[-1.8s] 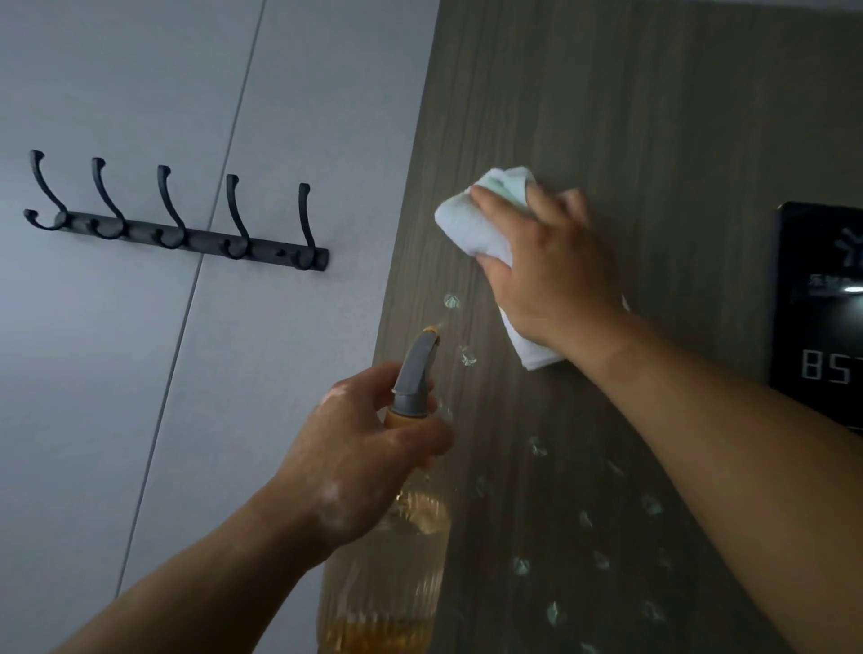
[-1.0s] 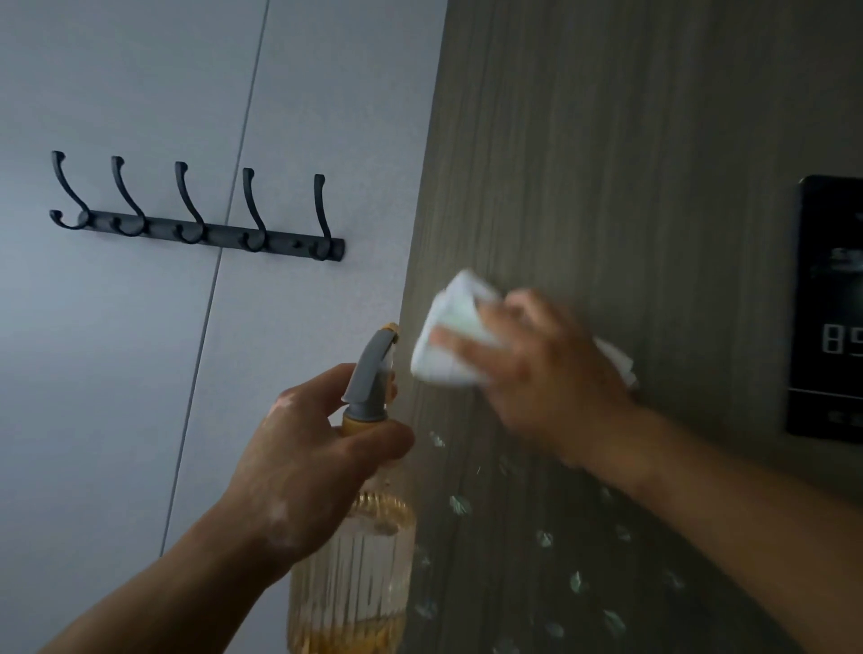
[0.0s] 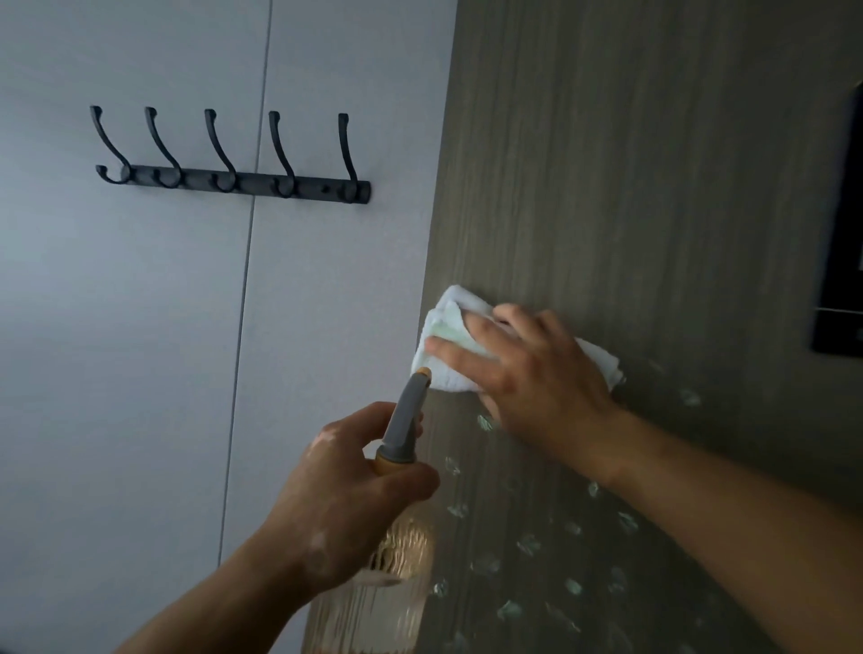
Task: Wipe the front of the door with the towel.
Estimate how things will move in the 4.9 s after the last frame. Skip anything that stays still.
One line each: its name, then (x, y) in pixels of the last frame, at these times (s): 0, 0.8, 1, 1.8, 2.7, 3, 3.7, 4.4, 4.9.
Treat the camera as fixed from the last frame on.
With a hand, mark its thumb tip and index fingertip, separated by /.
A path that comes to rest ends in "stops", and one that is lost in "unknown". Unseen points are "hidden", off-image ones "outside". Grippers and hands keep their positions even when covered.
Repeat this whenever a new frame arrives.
white towel: (469, 344) (494, 289) (489, 421) (660, 294) (661, 391) (650, 360) (546, 270) (506, 415) (485, 320)
amber spray bottle with grey nozzle: (380, 560) (372, 564) (372, 581) (572, 583) (581, 593) (576, 591) (487, 579) (391, 607) outside
left hand: (439, 469)/(432, 426) (440, 465)/(425, 426) (436, 487)/(429, 442) (623, 516)/(612, 466) (623, 537)/(624, 483) (613, 538)/(611, 492) (537, 511)/(522, 461) (435, 526)/(428, 478) (431, 613)/(425, 560)
right hand: (482, 388)/(440, 334) (504, 320)/(473, 268) (515, 465)/(461, 424) (658, 328)/(641, 259) (686, 402)/(643, 356) (671, 387)/(643, 333) (552, 301)/(549, 231) (523, 435)/(479, 393) (493, 345)/(473, 286)

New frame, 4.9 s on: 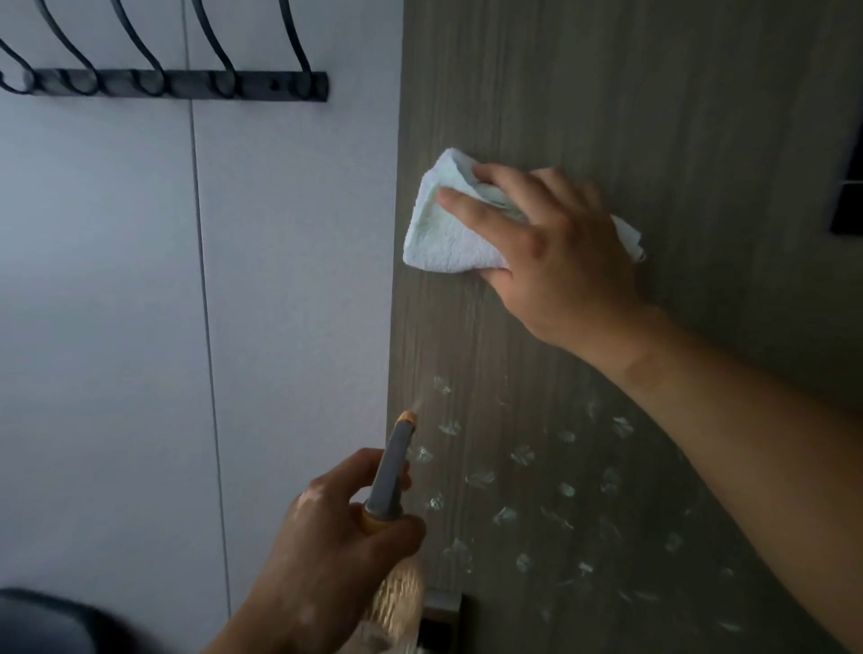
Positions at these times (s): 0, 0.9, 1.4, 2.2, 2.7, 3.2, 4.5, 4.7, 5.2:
white towel: (469, 222) (435, 485) (433, 435) (639, 317) (607, 434) (602, 366) (782, 403) (780, 404) (781, 425)
amber spray bottle with grey nozzle: (388, 587) (341, 627) (338, 648) (537, 649) (544, 646) (546, 652) outside outside outside
left hand: (426, 525)/(417, 476) (391, 529)/(382, 474) (389, 542)/(380, 485) (583, 558)/(573, 516) (577, 553)/(574, 509) (574, 567)/(566, 516) (736, 650)/(733, 583) outside/(771, 593) outside/(802, 588)
right hand: (479, 253)/(453, 181) (448, 519)/(400, 477) (442, 466)/(406, 418) (652, 342)/(634, 276) (625, 446)/(580, 406) (622, 386)/(590, 335) (797, 422)/(775, 359) (779, 449)/(769, 363) (776, 465)/(826, 417)

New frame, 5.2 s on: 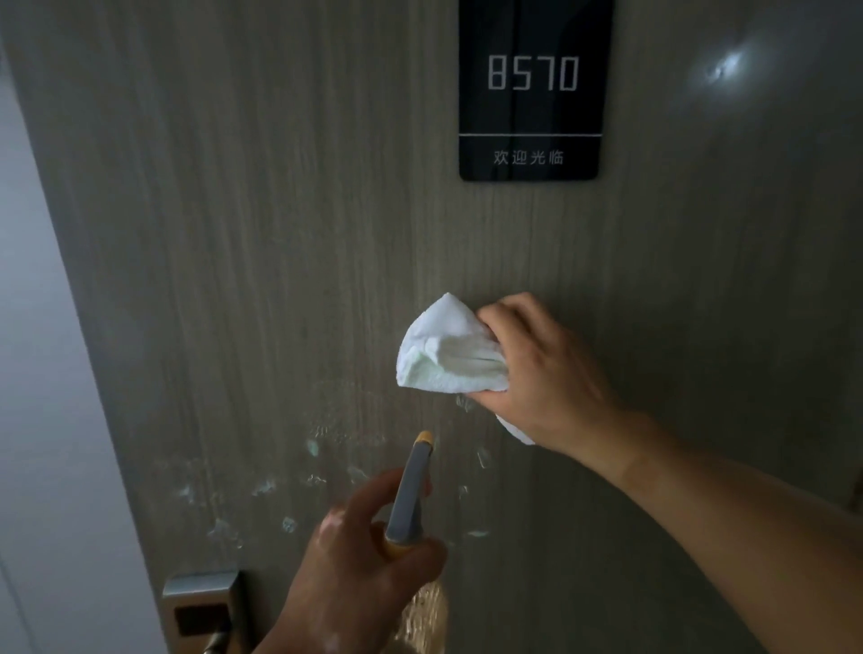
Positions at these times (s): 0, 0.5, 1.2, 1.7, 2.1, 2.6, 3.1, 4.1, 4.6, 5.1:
white towel: (461, 353) (447, 366) (465, 318) (461, 305) (464, 320) (462, 308) (456, 428) (499, 361) (483, 413) (471, 405)
amber spray bottle with grey nozzle: (411, 600) (399, 613) (402, 589) (408, 583) (413, 579) (411, 592) (377, 602) outside outside outside
left hand: (436, 552)/(437, 485) (427, 554)/(429, 492) (433, 534)/(431, 478) (437, 536)/(437, 473) (437, 538)/(440, 476) (438, 548)/(439, 490) (410, 546)/(411, 481) (417, 591)/(418, 554) (415, 613)/(413, 567) (385, 593)/(384, 550)
right hand: (465, 388)/(486, 340) (463, 392)/(463, 339) (454, 354)/(470, 292) (470, 311)/(467, 260) (432, 357)/(452, 293) (443, 321)/(458, 283) (444, 445)/(442, 413) (499, 369)/(515, 340) (484, 427)/(501, 395) (467, 411)/(489, 387)

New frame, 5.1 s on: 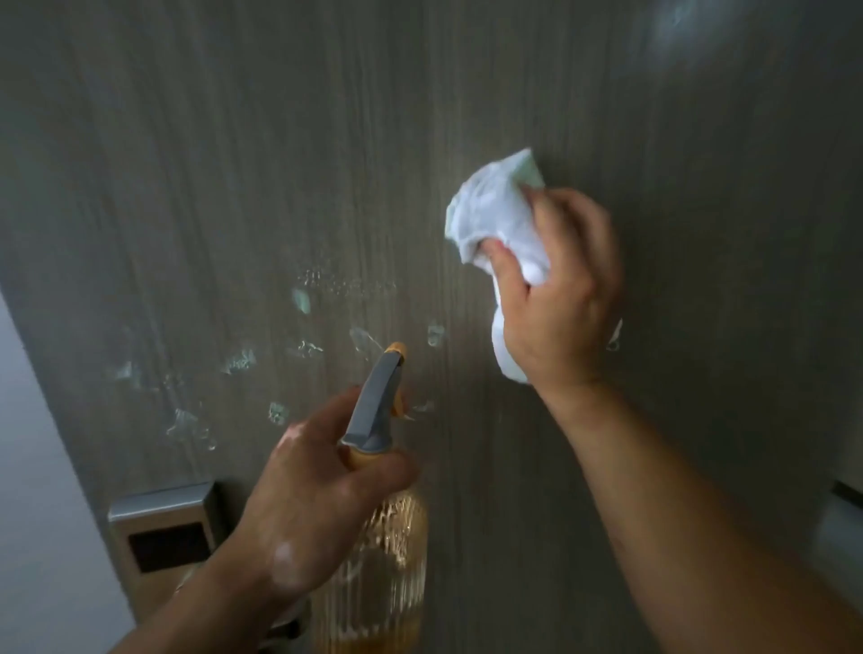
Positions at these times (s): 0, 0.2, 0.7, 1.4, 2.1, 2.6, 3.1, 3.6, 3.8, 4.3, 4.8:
white towel: (504, 232) (480, 281) (547, 155) (415, 397) (406, 425) (432, 291) (391, 454) (420, 286) (381, 340) (304, 318) (327, 454)
amber spray bottle with grey nozzle: (375, 542) (361, 541) (357, 572) (317, 560) (259, 584) (256, 642) outside outside outside outside outside
left hand: (419, 461)/(413, 409) (407, 459)/(401, 406) (407, 489)/(402, 440) (363, 470)/(362, 430) (317, 484)/(313, 433) (317, 535)/(314, 473) (286, 576)/(274, 531) (307, 582)/(291, 537) (274, 573)/(259, 516) (246, 560)/(235, 503) (233, 524)/(224, 466)
right hand: (501, 239)/(527, 204) (484, 302)/(507, 269) (543, 156)/(586, 127) (417, 408)/(412, 375) (412, 442)/(402, 414) (444, 295)/(451, 264) (402, 460)/(386, 437) (424, 296)/(442, 260) (395, 362)/(397, 324) (328, 328)/(304, 296) (334, 465)/(302, 450)

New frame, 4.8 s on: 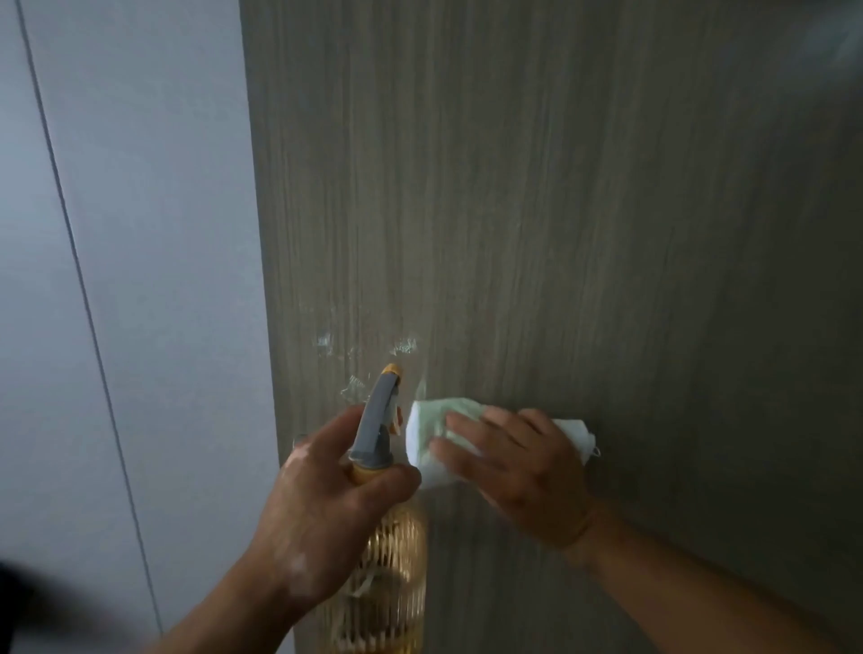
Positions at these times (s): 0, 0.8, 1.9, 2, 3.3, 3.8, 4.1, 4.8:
white towel: (458, 434) (458, 227) (368, 406) (362, 334) (288, 269) (443, 237) (435, 92) (279, 286)
amber spray bottle with grey nozzle: (378, 553) (359, 552) (259, 587) (254, 584) (165, 541) (245, 455) (220, 325) (127, 273)
wooden door: (573, 310) (573, 310) (573, 310) (573, 310) (573, 310) (573, 310) (573, 310) (427, 79)
left hand: (423, 467)/(414, 424) (411, 466)/(392, 431) (313, 489)/(303, 447) (309, 487)/(300, 440) (237, 459)/(227, 405) (310, 380)/(300, 330) (296, 266)/(274, 205) (205, 227)/(203, 180)
right hand: (461, 445)/(441, 426) (466, 239)/(475, 201) (376, 416)/(355, 395) (380, 347)/(365, 314) (300, 285)/(291, 252) (455, 244)/(455, 214) (445, 103)/(449, 59) (267, 299)/(276, 269)

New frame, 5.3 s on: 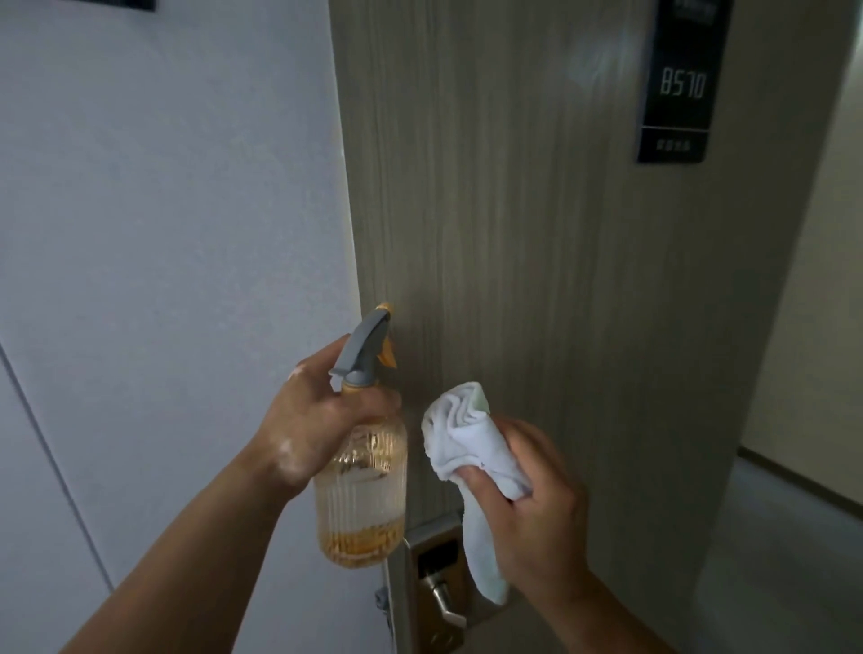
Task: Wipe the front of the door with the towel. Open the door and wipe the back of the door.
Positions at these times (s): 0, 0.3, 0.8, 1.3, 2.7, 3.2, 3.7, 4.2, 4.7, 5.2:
white towel: (472, 456) (500, 462) (649, 546) hidden hidden hidden hidden hidden outside outside
amber spray bottle with grey nozzle: (361, 461) (374, 463) (444, 583) hidden hidden hidden hidden hidden outside outside
wooden door: (573, 330) (566, 327) (601, 334) (714, 342) outside outside outside outside stops
left hand: (393, 404)/(384, 376) (409, 407)/(398, 363) (502, 501)/(477, 433) outside unknown
right hand: (461, 463)/(485, 422) (491, 469)/(507, 425) (639, 562)/(662, 488) unknown

